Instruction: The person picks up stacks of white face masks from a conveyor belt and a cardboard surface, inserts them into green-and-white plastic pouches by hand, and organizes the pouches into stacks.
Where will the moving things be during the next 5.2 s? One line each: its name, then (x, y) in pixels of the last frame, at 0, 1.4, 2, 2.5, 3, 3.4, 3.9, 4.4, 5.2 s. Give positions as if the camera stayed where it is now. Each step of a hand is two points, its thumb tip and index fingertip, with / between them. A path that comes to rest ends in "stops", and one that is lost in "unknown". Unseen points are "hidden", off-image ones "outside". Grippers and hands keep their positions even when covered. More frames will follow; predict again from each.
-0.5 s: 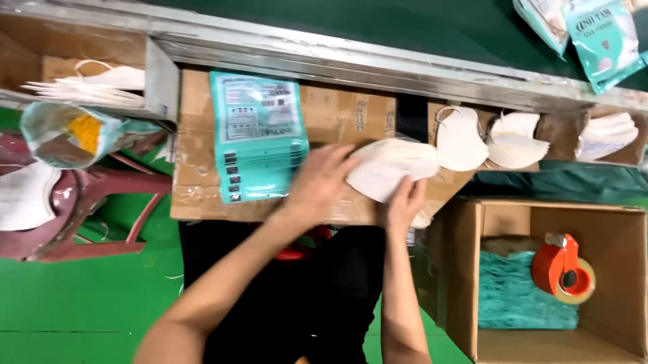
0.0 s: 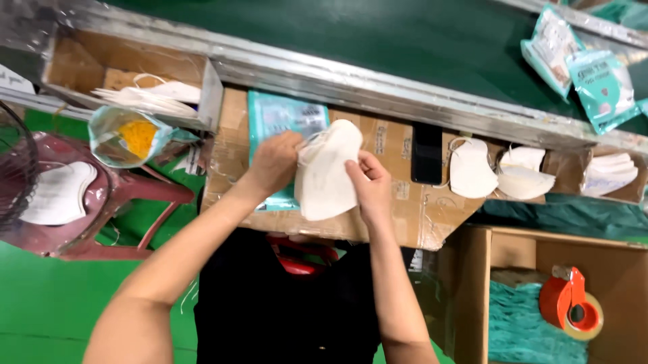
stack of white face masks: (329, 170) (356, 163) hidden hidden hidden hidden hidden hidden hidden
green-and-white plastic pouch: (289, 121) (348, 155) (329, 219) (341, 222) (394, 147) (481, 76) stops
stack of white face masks: hidden hidden hidden outside outside (331, 7) (430, 194) (400, 201) (348, 160)
left hand: (298, 155)/(298, 156) (358, 252)/(368, 238) (312, 184)/(315, 173) (333, 194)/(332, 186) (338, 129)/(326, 84) (334, 31)/(345, 8) (395, 226)/(401, 154) (380, 217)/(376, 162) (317, 149)/(321, 145)
right hand: (352, 164)/(352, 149) (370, 194)/(373, 185) (392, 200)/(392, 193) (375, 201)/(378, 203) (445, 147)/(454, 150) (395, 153)/(404, 134) (406, 211)/(423, 184) (378, 216)/(413, 178) (365, 155)/(364, 143)

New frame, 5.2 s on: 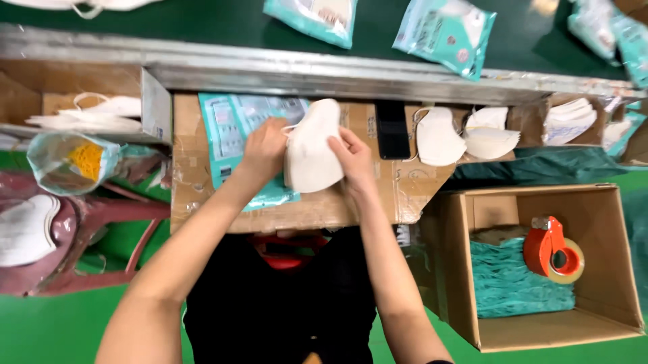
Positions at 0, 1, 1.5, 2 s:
stack of white face masks: (314, 147) (317, 231) (334, 191) hidden
green-and-white plastic pouch: (265, 116) (264, 189) (319, 173) (408, 147)
left hand: (286, 142)/(289, 137) (290, 229)/(283, 213) (324, 267)/(328, 256) (349, 166)/(348, 148)
right hand: (335, 141)/(334, 129) (322, 212)/(332, 200) (336, 212)/(332, 200) (411, 157)/(428, 135)

